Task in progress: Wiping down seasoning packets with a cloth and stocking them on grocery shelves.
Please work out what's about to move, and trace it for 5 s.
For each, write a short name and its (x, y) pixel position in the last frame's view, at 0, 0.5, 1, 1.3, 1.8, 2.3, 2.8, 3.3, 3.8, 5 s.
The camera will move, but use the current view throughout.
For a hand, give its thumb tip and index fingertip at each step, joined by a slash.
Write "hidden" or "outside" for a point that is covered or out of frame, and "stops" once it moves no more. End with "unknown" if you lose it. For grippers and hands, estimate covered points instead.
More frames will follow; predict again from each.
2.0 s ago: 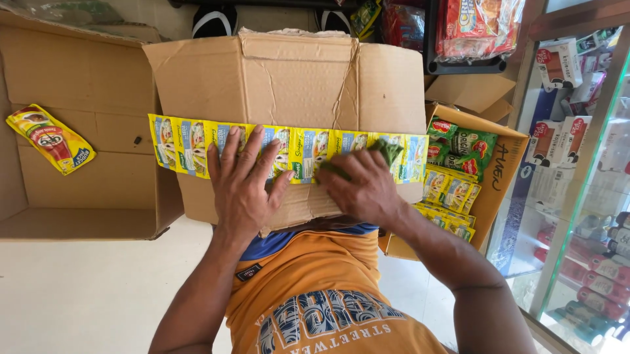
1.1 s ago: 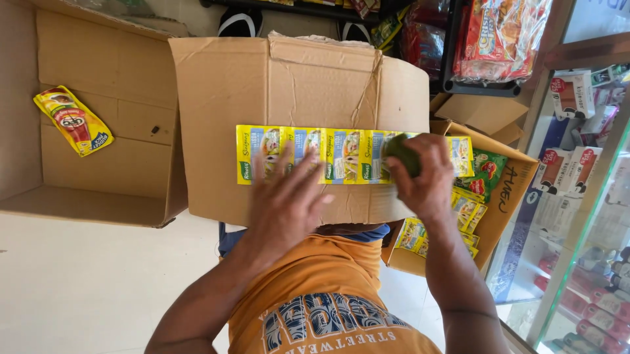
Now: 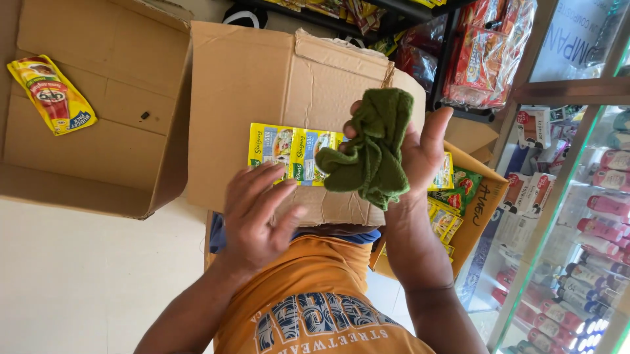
green cloth: (372, 148) (359, 145) (355, 100) (344, 106) (350, 110) (412, 118) (446, 139) (456, 136) (479, 128) (475, 35)
left hand: (306, 206)/(298, 180) (326, 149)/(336, 130) (297, 65)/(300, 100) (323, 79)/(325, 109) (350, 123)/(340, 142) (399, 141)/(385, 76) (442, 144)/(447, 119) (445, 148)/(440, 128) (486, 116)/(487, 114) outside
right hand: (445, 117)/(386, 100) (379, 149)/(386, 99) (417, 116)/(412, 108) (382, 128)/(401, 93) (362, 122)/(361, 119) (437, 109)/(444, 97) (449, 126)/(455, 113) (467, 121)/(470, 110) (470, 136)/(505, 108) (554, 123)/(552, 130)

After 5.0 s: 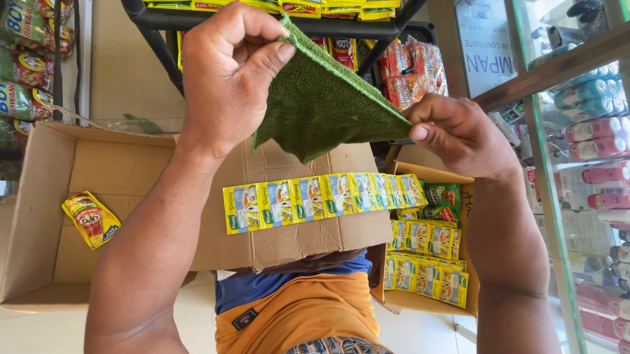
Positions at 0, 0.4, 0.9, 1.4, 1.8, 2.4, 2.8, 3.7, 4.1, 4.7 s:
green cloth: (320, 103) (342, 98) (359, 80) (332, 72) (316, 174) (301, 220) (295, 212) (294, 208) (296, 211) (298, 214)
left hand: (291, 47)/(282, 42) (294, 44)/(282, 40) (289, 40)/(281, 38) (281, 23)/(284, 9) (286, 203)/(290, 192) (276, 246)/(285, 234) (256, 199)/(255, 183) (275, 244)/(261, 243) (274, 248)/(257, 243) (273, 256)/(274, 241)
right hand: (413, 136)/(418, 141) (425, 111)/(446, 103) (439, 66)/(460, 33) (410, 56)/(409, 29) (393, 201)/(387, 182) (354, 233)/(342, 226) (328, 180)/(323, 161) (326, 231)/(337, 228) (331, 236)/(340, 224) (328, 250)/(322, 223)

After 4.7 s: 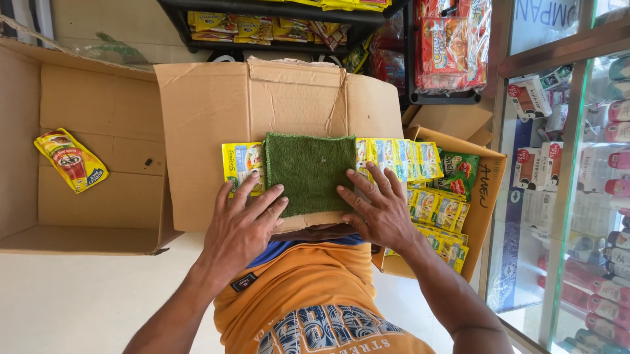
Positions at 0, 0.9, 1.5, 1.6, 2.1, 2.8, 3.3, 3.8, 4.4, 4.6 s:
green cloth: (310, 174) (314, 172) (317, 169) (310, 168) (318, 169) (303, 172) (301, 178) (309, 187) (316, 176) (323, 186)
left hand: (280, 217)/(282, 201) (277, 154)/(278, 150) (316, 200)/(301, 168) (302, 194)/(296, 163) (303, 198)/(297, 159) (325, 213)/(319, 192) (305, 199)/(291, 197) (308, 206)/(291, 196) (322, 200)/(307, 172) (333, 215)/(316, 171)
right hand: (339, 216)/(336, 188) (359, 158)/(357, 141) (298, 233)/(299, 168) (297, 221)/(302, 158) (328, 195)/(345, 143) (315, 175)/(319, 156) (312, 177)/(320, 169) (317, 181)/(318, 146) (332, 203)/(342, 141) (336, 208)/(340, 143)

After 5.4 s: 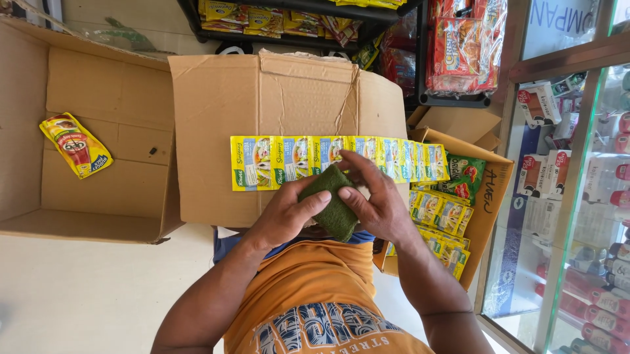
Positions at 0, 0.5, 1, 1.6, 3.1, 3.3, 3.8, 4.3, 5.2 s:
green cloth: (332, 202) (340, 181) (323, 168) (297, 161) (282, 163) (284, 161) (286, 180) (288, 183) (294, 181)
left hand: (328, 195)/(338, 197) (347, 203)/(319, 162) (329, 187)/(318, 157) (234, 180)/(210, 156) (279, 175)/(258, 144) (287, 165)/(265, 139) (294, 185)/(273, 171) (284, 176)/(270, 150) (284, 182)/(276, 162)
right hand: (342, 191)/(340, 151) (360, 171)/(354, 157) (304, 235)/(323, 161) (303, 178)/(293, 145) (284, 153)/(283, 125) (281, 175)/(286, 120) (339, 164)/(293, 132) (297, 188)/(287, 147) (297, 188)/(289, 150)

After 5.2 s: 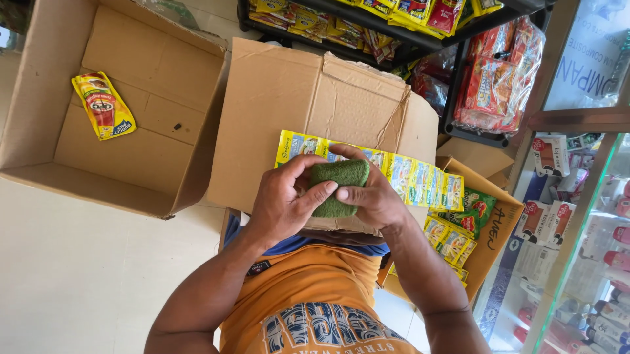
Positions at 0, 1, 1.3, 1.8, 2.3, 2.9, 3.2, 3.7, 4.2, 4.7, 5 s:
green cloth: (338, 185) (300, 159) (307, 152) (334, 164) (330, 190) (329, 157) (311, 194) (322, 197) (347, 207) (360, 214) (370, 166)
left hand: (333, 184)/(327, 163) (285, 176)/(248, 129) (284, 176)/(250, 131) (285, 177)/(251, 132) (284, 176)/(252, 130) (283, 179)/(252, 132) stops
right hand: (340, 192)/(334, 154) (301, 167)/(292, 151) (309, 160)/(300, 143) (337, 168)/(327, 161) (331, 186)/(321, 179) (329, 164)/(324, 149) (312, 190)/(299, 182) (327, 196)/(315, 189) (353, 207)/(341, 195) (362, 214)/(354, 203) (371, 171)/(367, 161)

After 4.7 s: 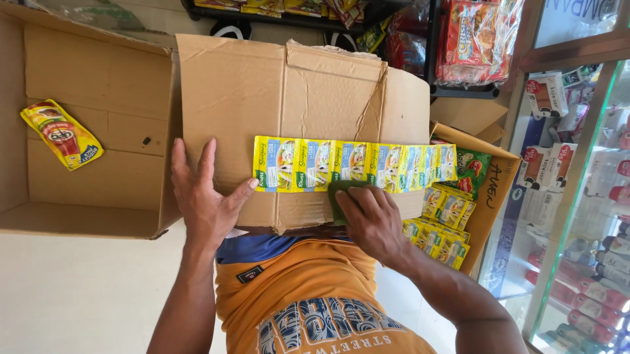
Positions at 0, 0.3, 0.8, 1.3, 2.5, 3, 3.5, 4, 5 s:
green cloth: (345, 199) (345, 148) (369, 151) (377, 149) (386, 173) (379, 175) (357, 180) (332, 193) (348, 196)
strip of yellow Knorr seasoning packets: (361, 165) (361, 165) (361, 165) (361, 165) (362, 172) (354, 171) (342, 173) (328, 178) (322, 177)
left hand: (257, 180)/(214, 138) (258, 182)/(215, 140) (258, 181)/(215, 140) (257, 182)/(214, 141) (253, 183)/(214, 141) (257, 183)/(211, 140) (236, 181)/(213, 149) (220, 180)/(215, 158) (316, 194)/(317, 170)
right hand: (347, 199)/(336, 189) (348, 154)/(341, 143) (370, 156)/(364, 146) (381, 157)/(374, 143) (385, 180)/(383, 163) (371, 180)/(369, 165) (349, 190)/(346, 173) (328, 207)/(322, 189) (354, 199)/(343, 185)

